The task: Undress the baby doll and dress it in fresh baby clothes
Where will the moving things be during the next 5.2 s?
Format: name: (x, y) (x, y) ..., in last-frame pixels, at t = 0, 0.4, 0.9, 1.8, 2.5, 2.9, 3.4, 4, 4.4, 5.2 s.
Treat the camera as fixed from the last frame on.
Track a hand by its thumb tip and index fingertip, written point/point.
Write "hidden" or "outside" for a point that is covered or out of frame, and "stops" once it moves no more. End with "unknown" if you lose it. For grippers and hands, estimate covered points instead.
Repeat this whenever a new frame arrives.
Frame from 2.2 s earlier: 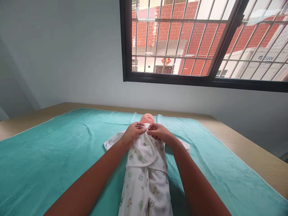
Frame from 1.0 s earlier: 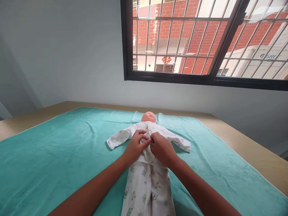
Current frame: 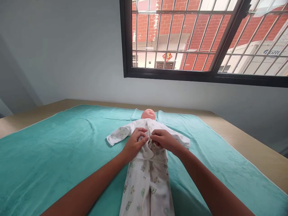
left hand: (147, 137)/(147, 140) (148, 137)/(148, 140) (147, 136)/(148, 139) (147, 136)/(148, 141) (148, 135)/(148, 141) (148, 138)/(148, 140) (144, 161)/(146, 153) (145, 158)/(148, 161) (143, 161)/(147, 165) (134, 156)/(133, 155)
right hand: (152, 137)/(156, 141) (150, 135)/(154, 143) (150, 138)/(151, 142) (148, 140)/(151, 143) (148, 138)/(151, 141) (150, 139)/(152, 141) (158, 161)/(154, 156) (166, 158)/(164, 161) (160, 165)/(153, 164) (158, 164)/(162, 165)

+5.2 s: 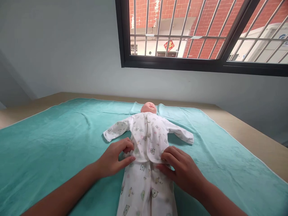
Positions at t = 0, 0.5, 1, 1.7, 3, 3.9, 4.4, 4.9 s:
left hand: (133, 155)/(131, 153) (124, 162)/(127, 164) (116, 131)/(116, 135) (109, 127)/(107, 127) (99, 122)/(96, 120) (129, 117)/(131, 118) (148, 113)/(148, 116) (149, 111)/(150, 114)
right hand: (160, 164)/(164, 164) (162, 162)/(164, 167) (173, 149)/(175, 153) (188, 132)/(192, 139) (203, 129)/(203, 131) (170, 120)/(169, 123) (152, 114)/(155, 117) (151, 113)/(153, 115)

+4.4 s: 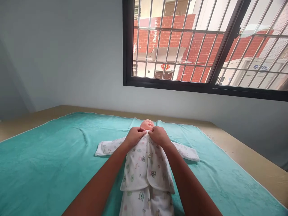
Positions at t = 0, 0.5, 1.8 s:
left hand: (147, 132)/(147, 134) (148, 130)/(148, 133) (148, 140)/(149, 136)
right hand: (151, 133)/(154, 136) (150, 132)/(152, 134) (154, 139)/(152, 136)

